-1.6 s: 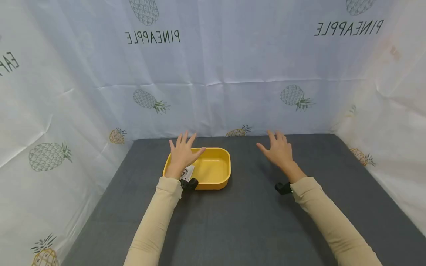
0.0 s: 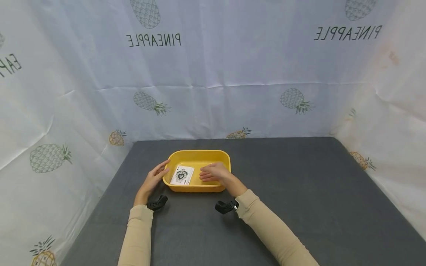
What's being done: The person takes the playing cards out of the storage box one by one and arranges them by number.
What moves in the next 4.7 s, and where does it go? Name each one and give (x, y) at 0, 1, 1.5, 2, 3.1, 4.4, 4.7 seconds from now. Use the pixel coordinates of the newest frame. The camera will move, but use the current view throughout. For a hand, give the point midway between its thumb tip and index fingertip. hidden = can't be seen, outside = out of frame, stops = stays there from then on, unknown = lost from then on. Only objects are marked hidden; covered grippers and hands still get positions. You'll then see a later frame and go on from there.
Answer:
ace of spades playing card: (182, 175) (181, 176) (180, 175) (180, 174) (184, 167) (222, 143) (234, 141)
right hand: (200, 171) (190, 174) (189, 173) (186, 176) (190, 168) (230, 145) (243, 143)

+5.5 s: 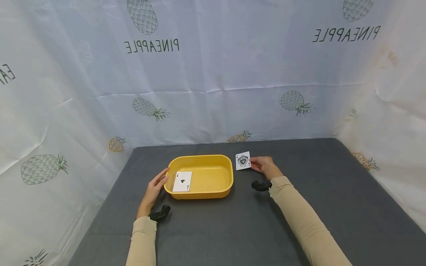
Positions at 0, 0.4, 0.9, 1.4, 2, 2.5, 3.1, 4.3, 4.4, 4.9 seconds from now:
right hand: (251, 160) (254, 160) (249, 159) (231, 160) (211, 172) (201, 177) (194, 179) (188, 181) (188, 180) (185, 182)

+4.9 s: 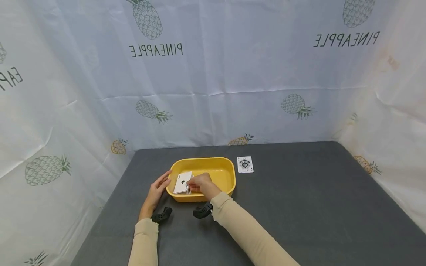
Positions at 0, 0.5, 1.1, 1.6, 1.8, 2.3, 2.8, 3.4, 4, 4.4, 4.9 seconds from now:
ace of clubs playing card: (183, 182) (184, 182) (185, 181) (186, 176) (188, 174) (199, 166) (218, 160) (237, 157) (254, 156) (262, 159) (264, 162)
right hand: (187, 184) (188, 184) (191, 182) (192, 179) (194, 177) (206, 170) (226, 162) (246, 158) (262, 158) (271, 161) (273, 164)

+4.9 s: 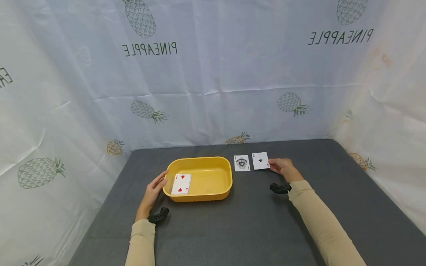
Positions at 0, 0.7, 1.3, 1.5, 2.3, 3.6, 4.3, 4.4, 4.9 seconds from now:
right hand: (270, 162) (272, 163) (271, 161) (263, 160) (233, 165) (193, 183) (189, 183) (189, 183) (185, 184)

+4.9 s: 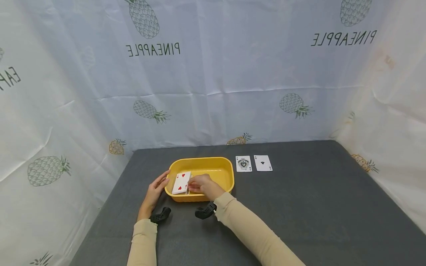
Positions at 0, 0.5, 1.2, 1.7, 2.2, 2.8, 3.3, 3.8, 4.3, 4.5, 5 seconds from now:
two of hearts playing card: (182, 182) (182, 181) (184, 179) (187, 178) (190, 172) (206, 167) (228, 168) (245, 173) (247, 181) stops
right hand: (187, 183) (186, 185) (189, 183) (193, 181) (195, 177) (214, 173) (238, 172) (255, 180) (256, 186) stops

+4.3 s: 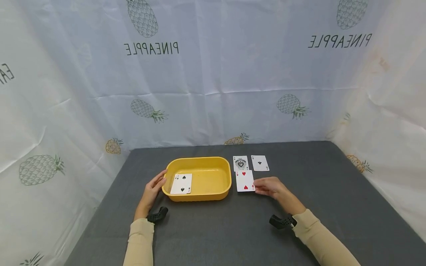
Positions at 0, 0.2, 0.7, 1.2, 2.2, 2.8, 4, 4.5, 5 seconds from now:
right hand: (253, 186) (252, 187) (251, 188) (252, 187) (223, 179) (203, 180) (186, 182) stops

